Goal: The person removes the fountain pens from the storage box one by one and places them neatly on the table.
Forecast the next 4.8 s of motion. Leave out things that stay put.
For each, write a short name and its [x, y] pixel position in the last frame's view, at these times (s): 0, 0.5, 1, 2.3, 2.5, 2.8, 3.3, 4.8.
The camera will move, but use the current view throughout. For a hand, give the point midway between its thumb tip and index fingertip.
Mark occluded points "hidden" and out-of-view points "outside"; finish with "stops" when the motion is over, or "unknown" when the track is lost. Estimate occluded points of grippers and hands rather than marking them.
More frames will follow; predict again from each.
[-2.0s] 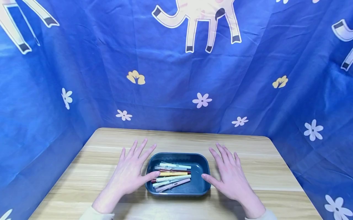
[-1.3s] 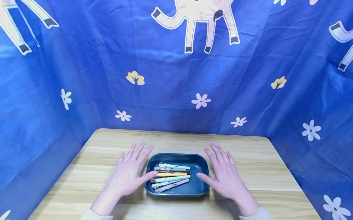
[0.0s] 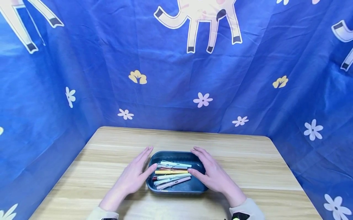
right hand: [180, 160] [176, 161] [175, 161] [171, 164] [171, 164] [171, 165] [171, 166] [174, 159]

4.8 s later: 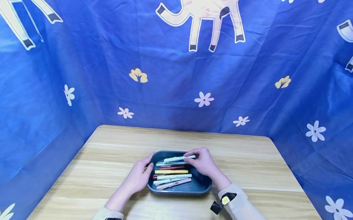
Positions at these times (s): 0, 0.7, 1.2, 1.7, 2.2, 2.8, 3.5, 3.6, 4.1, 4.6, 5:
mint green fountain pen: [180, 158] [187, 156] [194, 157] [204, 160] [218, 161] [232, 163] [239, 168] [239, 168] [237, 171] stops
right hand: [174, 159] [182, 157] [190, 158] [200, 161] [214, 162] [228, 164] [234, 168] [233, 169] [232, 171] [231, 173] [230, 174]

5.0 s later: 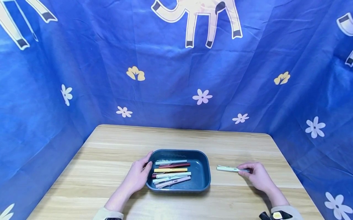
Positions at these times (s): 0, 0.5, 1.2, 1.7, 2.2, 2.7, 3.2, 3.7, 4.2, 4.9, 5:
right hand: [229, 171] [229, 171] [230, 168] [227, 162] [219, 159] [209, 156] [199, 154] [191, 153] [184, 154] [173, 157] [171, 159]

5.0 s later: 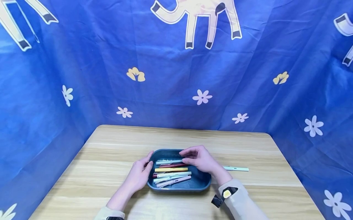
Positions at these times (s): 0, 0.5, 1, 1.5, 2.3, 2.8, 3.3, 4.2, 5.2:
gray-blue fountain pen: [172, 161] [172, 161] [172, 161] [171, 162] [172, 163] [172, 162] [172, 160] [173, 158] [185, 155]
right hand: [172, 158] [168, 160] [168, 163] [168, 164] [168, 165] [167, 162] [167, 161] [168, 156] [184, 155]

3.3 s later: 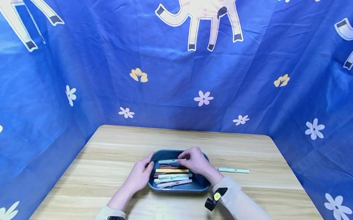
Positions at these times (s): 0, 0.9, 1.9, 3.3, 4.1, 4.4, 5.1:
gray-blue fountain pen: [173, 161] [174, 158] [186, 156] [213, 160] [233, 168] [236, 172] [237, 177]
right hand: [168, 161] [170, 157] [185, 155] [214, 162] [236, 171] [238, 175] [235, 180]

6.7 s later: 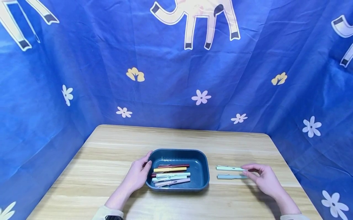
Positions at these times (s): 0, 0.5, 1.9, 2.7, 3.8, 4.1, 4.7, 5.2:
right hand: [233, 171] [229, 167] [204, 159] [189, 158] [174, 159] [171, 160] [167, 164] [167, 168]

